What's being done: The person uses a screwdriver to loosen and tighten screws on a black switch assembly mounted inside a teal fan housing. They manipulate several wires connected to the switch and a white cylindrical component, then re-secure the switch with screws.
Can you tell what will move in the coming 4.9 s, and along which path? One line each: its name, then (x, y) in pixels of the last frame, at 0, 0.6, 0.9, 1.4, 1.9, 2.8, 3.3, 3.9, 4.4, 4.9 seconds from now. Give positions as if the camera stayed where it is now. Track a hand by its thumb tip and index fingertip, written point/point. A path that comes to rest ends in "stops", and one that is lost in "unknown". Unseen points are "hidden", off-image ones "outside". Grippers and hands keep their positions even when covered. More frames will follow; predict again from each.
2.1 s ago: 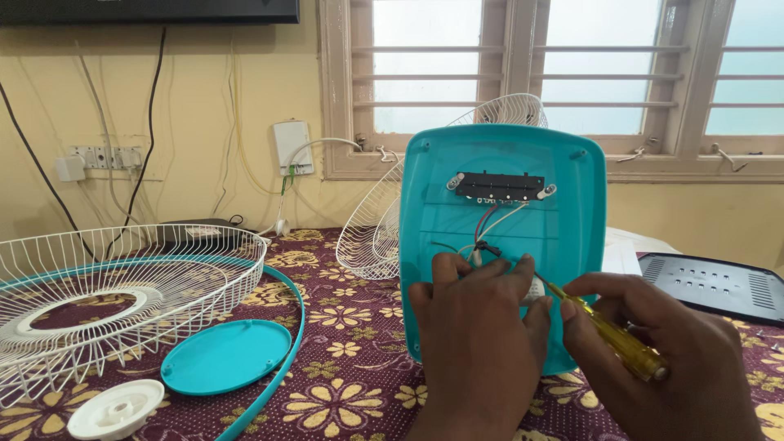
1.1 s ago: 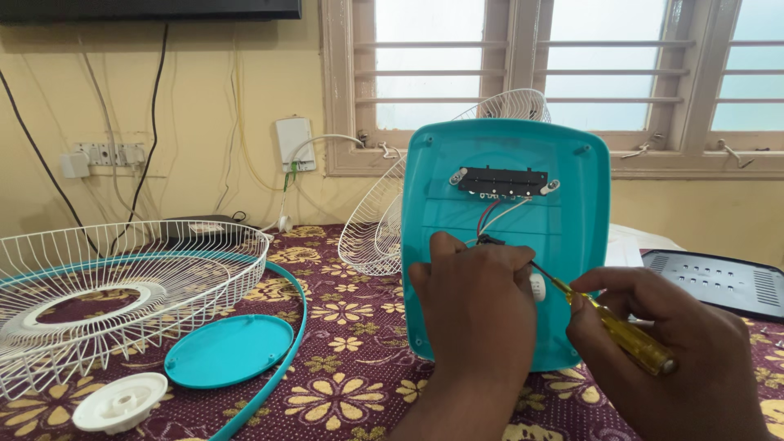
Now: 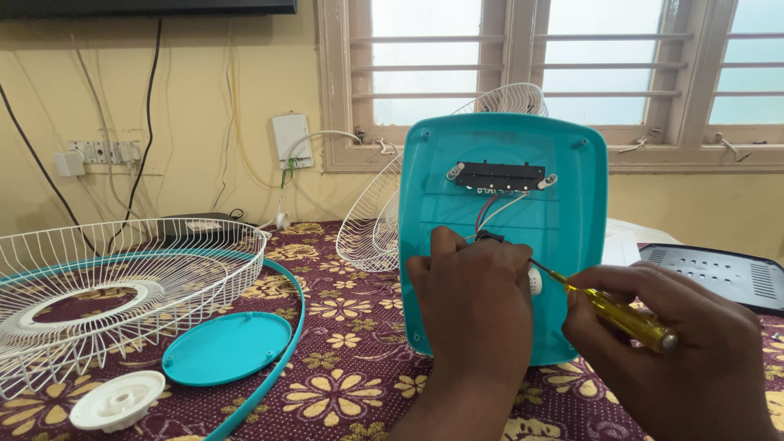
right hand: (575, 312)/(586, 284) (575, 313)/(581, 289) (579, 307)/(579, 287) (582, 308)/(593, 280) (572, 313)/(587, 286) (579, 331)/(572, 296) (629, 286)/(605, 276) (609, 284)/(596, 278) (594, 291)/(594, 275) (573, 312)/(597, 293)

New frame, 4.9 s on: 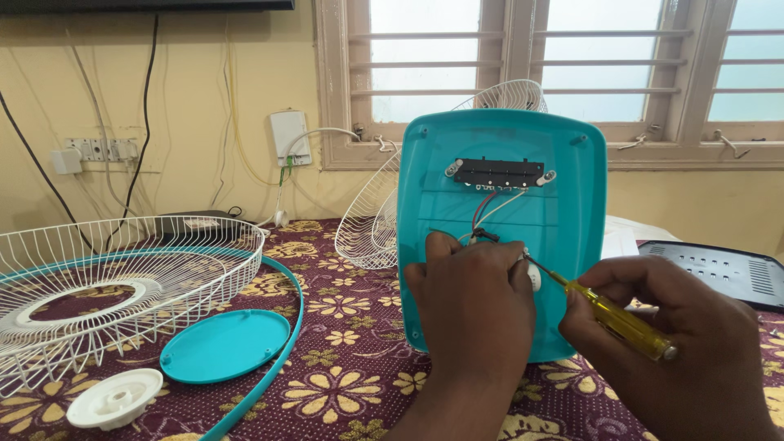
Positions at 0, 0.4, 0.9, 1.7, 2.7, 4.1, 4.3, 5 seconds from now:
yellow-handled screwdriver: (605, 310) (604, 311) (602, 311) (614, 304) (624, 299) (614, 299) stops
small metal screw: (526, 255) (526, 256) (529, 257) hidden (527, 254) hidden (526, 251) (500, 239)
left hand: (526, 266)/(522, 258) (529, 268)/(523, 260) (527, 266)/(523, 261) (522, 276)/(529, 259) (527, 264)/(515, 274) (529, 264)/(518, 258) (529, 262)/(516, 252) (517, 243)/(511, 251)
right hand: (572, 310)/(596, 291) (570, 321)/(586, 295) (572, 316)/(585, 295) (587, 300)/(605, 298) (596, 291)/(610, 287) (579, 298)/(595, 300) (577, 297)/(594, 297) (572, 297)/(590, 298)

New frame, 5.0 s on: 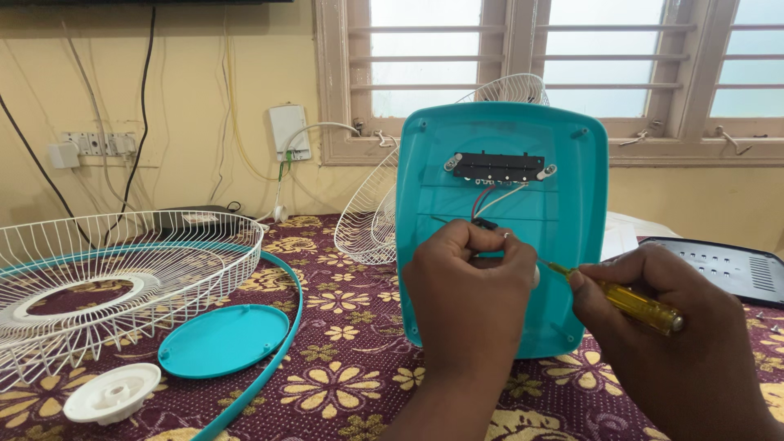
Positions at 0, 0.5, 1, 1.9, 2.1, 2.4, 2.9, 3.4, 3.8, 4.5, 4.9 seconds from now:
yellow-handled screwdriver: (615, 294) (620, 298) (616, 299) (584, 239) (579, 254) (590, 261) (614, 266) (621, 282) (630, 339) (614, 343) (591, 347)
white cylindrical capacitor: (535, 276) (519, 267) (525, 274) (521, 272) (519, 275) (524, 270) (532, 289) (542, 310) (542, 312) (529, 307) (481, 327)
knotted white power cord: hidden hidden hidden hidden hidden hidden (472, 341) (474, 345) (475, 302) (430, 301) (414, 312)
left hand: (522, 238)/(516, 246) (544, 273)/(528, 262) (522, 292)/(511, 289) (522, 288)/(509, 284) (522, 283)/(515, 282) (533, 271)/(522, 270) (390, 306)/(417, 290) (488, 368)/(442, 352) (474, 354)/(455, 340) (423, 327)/(405, 318) (403, 336)/(396, 322)
right hand: (577, 293)/(596, 295) (581, 293)/(599, 294) (580, 295)/(600, 292) (536, 266)/(548, 276) (523, 271)/(528, 277) (534, 272)/(540, 276) (545, 275)/(565, 310) (565, 291)/(586, 324) (565, 298)/(579, 331) (570, 298)/(568, 318) (537, 315)/(533, 338)

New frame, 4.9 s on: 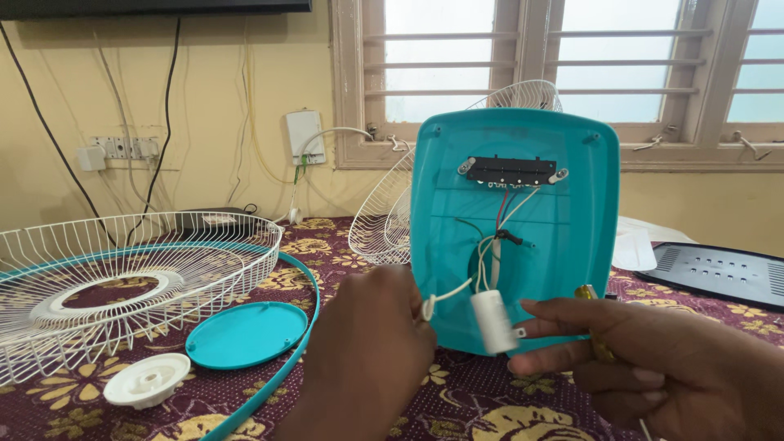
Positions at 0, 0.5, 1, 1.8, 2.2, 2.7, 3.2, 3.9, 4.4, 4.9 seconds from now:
yellow-handled screwdriver: (601, 345) (612, 336) (529, 296) (430, 362) (414, 371) (408, 378) (409, 381) (417, 381) stops
knotted white power cord: (429, 307) (466, 334) (477, 339) stops
left hand: (417, 332)/(410, 319) (439, 373)/(424, 339) (390, 382)/(412, 389) (343, 386)/(341, 377) (338, 393)/(336, 378) (341, 390)/(341, 389) (352, 396)/(335, 395) (353, 398)/(330, 397) (343, 400)/(330, 395) (338, 397)/(330, 392)
right hand: (548, 314)/(544, 336) (569, 304)/(564, 312) (569, 258)/(504, 300) (401, 345)/(390, 343) (384, 383)/(369, 363) (380, 389)/(366, 366) (377, 389)/(370, 369) (383, 373)/(379, 367) stops

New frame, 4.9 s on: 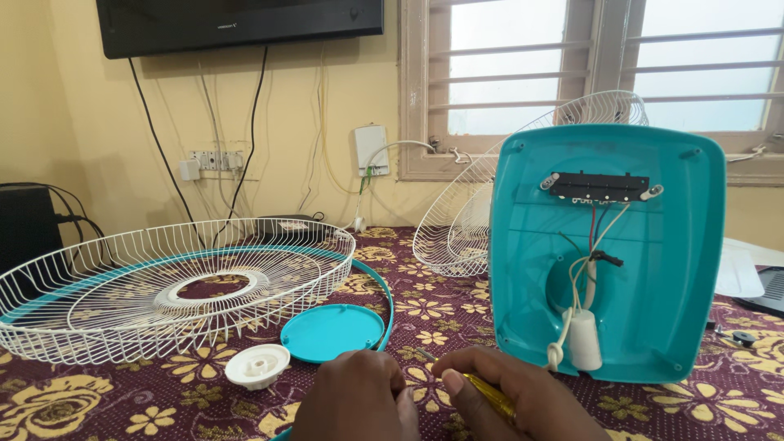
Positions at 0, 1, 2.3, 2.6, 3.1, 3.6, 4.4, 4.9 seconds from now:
yellow-handled screwdriver: (480, 386) (480, 385) (717, 322) (721, 323) (749, 312) (768, 305) outside (763, 216)
left hand: (404, 398)/(396, 393) (415, 402)/(392, 395) (408, 365)/(382, 362) (434, 337)/(414, 330) (642, 247)/(597, 208) (678, 204)/(648, 170) (633, 259)/(610, 190) (630, 266)/(609, 189)
right hand: (447, 378)/(439, 374) (448, 386)/(443, 378) (761, 320)/(723, 306) outside/(730, 307) outside/(753, 295) outside/(775, 294) outside/(780, 170) (755, 227)/(747, 211)

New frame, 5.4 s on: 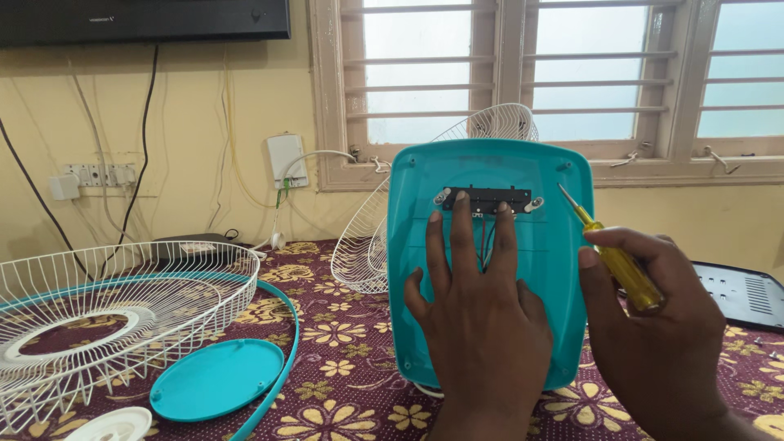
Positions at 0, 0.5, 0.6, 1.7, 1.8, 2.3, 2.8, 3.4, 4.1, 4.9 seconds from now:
yellow-handled screwdriver: (608, 247) (609, 249) (612, 250) (609, 252) (609, 253) (603, 245) (617, 212) stops
left hand: (518, 284)/(499, 212) (521, 285)/(501, 211) (521, 285)/(501, 211) (519, 290)/(498, 213) (519, 291)/(498, 215) (515, 293)/(500, 215) (514, 291)/(498, 214) (505, 292)/(501, 208) (496, 297)/(502, 210) (498, 299)/(502, 211)
right hand: (585, 261)/(598, 243) (587, 261)/(601, 234) (592, 260)/(603, 234) (589, 260)/(600, 239) (587, 261)/(602, 238) (576, 255)/(590, 230) (584, 196)/(584, 199) (586, 184)/(583, 203) (584, 187)/(582, 201) (583, 188)/(584, 192)

